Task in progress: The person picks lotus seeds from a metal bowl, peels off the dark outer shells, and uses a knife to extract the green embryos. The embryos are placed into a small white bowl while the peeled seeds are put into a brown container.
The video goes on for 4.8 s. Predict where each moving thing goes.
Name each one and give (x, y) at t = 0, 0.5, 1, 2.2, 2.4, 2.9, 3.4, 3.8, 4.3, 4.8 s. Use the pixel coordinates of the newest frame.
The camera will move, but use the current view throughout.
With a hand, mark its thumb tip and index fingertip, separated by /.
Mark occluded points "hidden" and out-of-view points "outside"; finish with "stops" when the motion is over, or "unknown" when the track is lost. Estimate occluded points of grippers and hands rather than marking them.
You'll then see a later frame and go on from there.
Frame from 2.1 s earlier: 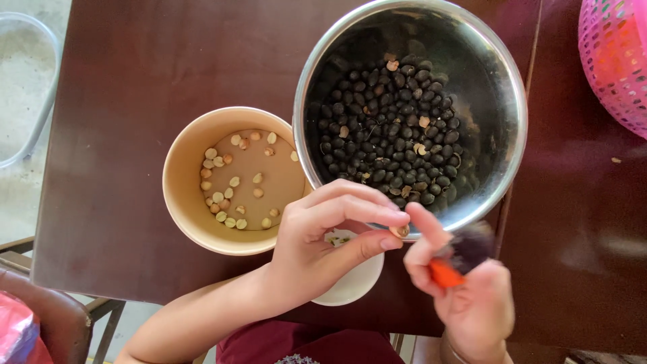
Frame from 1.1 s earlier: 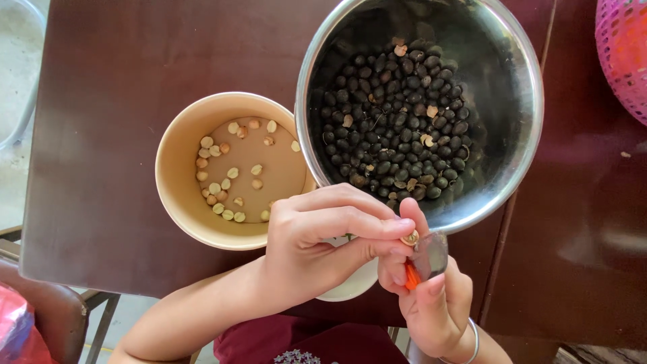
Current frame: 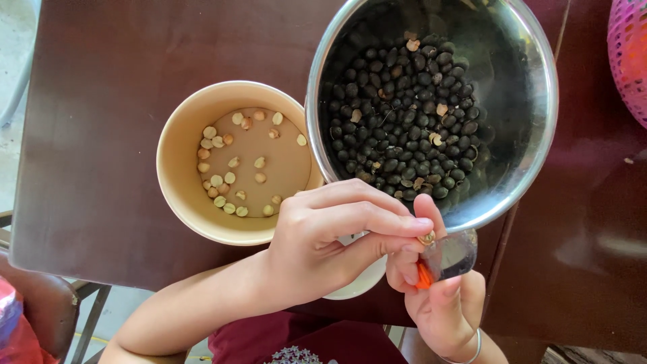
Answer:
knife with orange handle: (437, 264) (443, 266) (443, 267) (433, 260) (431, 267) (435, 260) (430, 260) (426, 248) (447, 252) (382, 227)
pale peeled lotus seed: (427, 238) (429, 238) (429, 240) (430, 238) (427, 242) (426, 238) (424, 239) (419, 226) (417, 226) (251, 123)
left hand: (406, 242)/(420, 222) (408, 244)/(423, 224) (409, 245)/(418, 229) (413, 242)/(423, 220) (411, 249)/(418, 231) (413, 253)/(409, 228) (411, 246)/(414, 228) (402, 234)/(416, 215) (405, 232)/(426, 213) (252, 137)/(255, 116)
right hand: (453, 282)/(427, 206) (464, 283)/(428, 204) (461, 286)/(428, 207) (446, 278)/(438, 201) (440, 288)/(434, 208) (450, 279)/(426, 216) (437, 277)/(429, 215) (438, 268)/(434, 206) (479, 263)/(440, 200) (402, 232)/(358, 182)

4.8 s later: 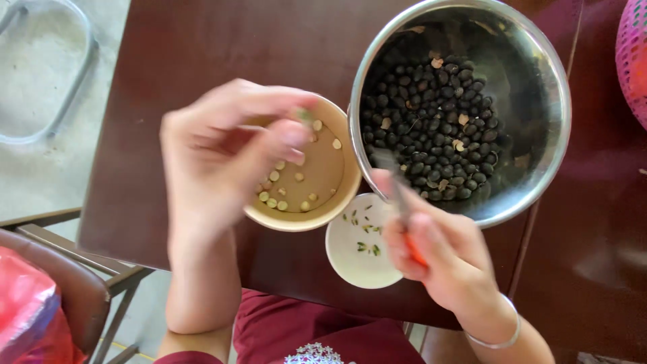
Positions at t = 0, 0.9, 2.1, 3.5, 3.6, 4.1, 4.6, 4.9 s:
knife with orange handle: (405, 217) (432, 220) (441, 220) (454, 221) (457, 221) (464, 221) (460, 226) (460, 226)
pale peeled lotus seed: (300, 116) (369, 178) (374, 194) (380, 197) (383, 200) (386, 203) (384, 215) (383, 215)
left hand: (301, 128)/(303, 111) (365, 180)/(375, 174) (368, 198)/(379, 190) (371, 203)/(388, 190) (373, 206)/(390, 195) (378, 209)/(390, 199) (380, 220)/(382, 214) (379, 219)/(384, 213)
right hand: (425, 219)/(382, 177) (439, 214)/(438, 205) (435, 225)/(435, 198) (439, 223)/(439, 200) (443, 225)/(439, 202) (448, 225)/(443, 204) (441, 236)/(434, 217) (444, 239)/(431, 215)

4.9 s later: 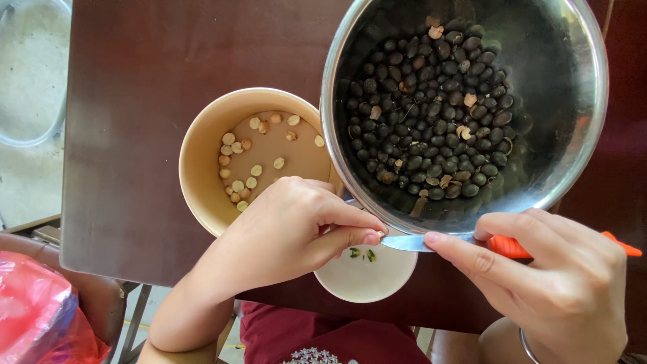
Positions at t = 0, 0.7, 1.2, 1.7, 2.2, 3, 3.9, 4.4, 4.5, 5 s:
pale peeled lotus seed: (381, 234) (379, 237) (380, 234) (379, 239) (383, 237) (384, 234) (381, 239) (385, 242) (386, 243) (390, 246)
left hand: (375, 240)/(383, 230) (373, 239)/(386, 229) (378, 238)/(383, 230) (370, 240)/(380, 235) (373, 238)/(381, 234) (379, 237)/(381, 233) (384, 252)/(367, 238) (388, 248)/(366, 241) (389, 248)/(369, 242) (380, 249)/(382, 238)
right hand: (459, 255)/(441, 231) (449, 252)/(440, 234) (451, 251)/(440, 228) (453, 252)/(435, 234) (445, 258)/(435, 240) (450, 254)/(436, 233) (453, 257)/(444, 232) (452, 257)/(442, 232) (452, 256)/(442, 231) (460, 257)/(451, 230)

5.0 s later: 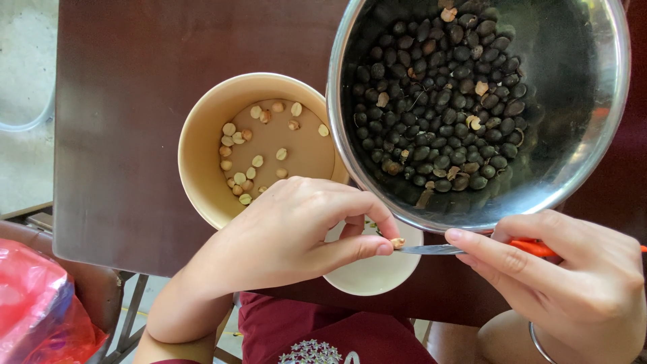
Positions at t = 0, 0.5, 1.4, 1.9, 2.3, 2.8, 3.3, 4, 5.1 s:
knife with orange handle: (497, 248) (501, 244) (501, 240) (530, 217) (545, 178) (634, 140) (645, 113) (626, 146) (451, 247)
pale peeled lotus seed: (397, 244) (333, 192) (304, 164) hidden hidden hidden hidden hidden hidden
left hand: (387, 247)/(389, 235) (322, 200)/(322, 191) (279, 163)/(288, 160) (353, 241)/(366, 223) (371, 244)/(378, 236) (385, 151)/(378, 151) (383, 98)/(378, 104) (485, 107)/(444, 89) (417, 240)/(424, 212)
right hand: (469, 254)/(461, 227) (469, 245)/(470, 218) (465, 244)/(466, 213) (485, 217)/(497, 191) (529, 177)/(551, 151) (632, 136)/(639, 100) (623, 129)/outside outside/(606, 104) (474, 264)/(447, 194)

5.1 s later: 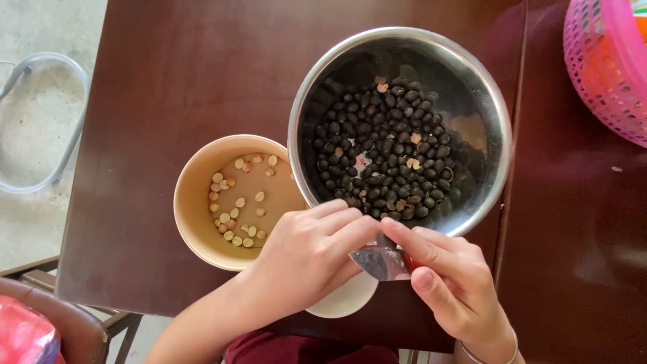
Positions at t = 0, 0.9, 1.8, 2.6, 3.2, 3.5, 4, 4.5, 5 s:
knife with orange handle: (396, 263) (470, 224) (466, 225) (548, 172) (529, 174) (509, 204) (501, 215) (566, 197) (566, 206)
dark unshelled lotus seed: hidden hidden hidden hidden hidden (434, 143) (437, 218) hidden hidden
left hand: (371, 261)/(371, 235) (390, 251)/(353, 249) (395, 246)/(378, 226) (365, 119)/(362, 88) (407, 103)/(400, 98) (438, 137)/(439, 146) (442, 208)/(453, 202) (395, 166)/(409, 159) (408, 164)/(436, 166)
right hand: (412, 273)/(391, 222) (410, 268)/(439, 186) (415, 233)/(437, 183) (504, 181)/(526, 133) (490, 184)/(500, 138) (465, 210)/(474, 171) (461, 200)/(460, 194) (523, 187)/(519, 169) (528, 195)/(520, 177)

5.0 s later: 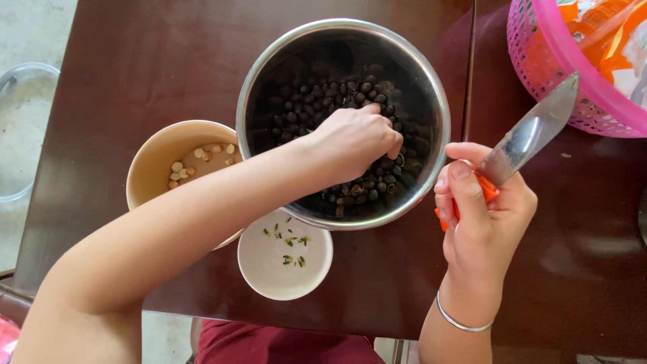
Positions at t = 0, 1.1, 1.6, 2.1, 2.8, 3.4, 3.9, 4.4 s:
knife with orange handle: (492, 172) (409, 197) (415, 208) (403, 221) (348, 232) (349, 236) (354, 234) (359, 225)
dark unshelled lotus seed: hidden (373, 197) (367, 205) (352, 212) (316, 209) (309, 211) (316, 212) (325, 213)
left hand: (367, 152)/(393, 153) (361, 199)/(382, 184) (347, 208)/(349, 196) (342, 226)/(324, 217) (317, 220)/(326, 215) (304, 223)/(320, 226) (324, 227)/(306, 206) (330, 227)/(315, 203)
right hand: (459, 165)/(454, 150) (370, 200)/(373, 182) (373, 205)/(372, 191) (371, 218)/(367, 200) (359, 245)/(353, 200) (361, 250)/(340, 210) (365, 247)/(351, 205) (373, 235)/(353, 203)

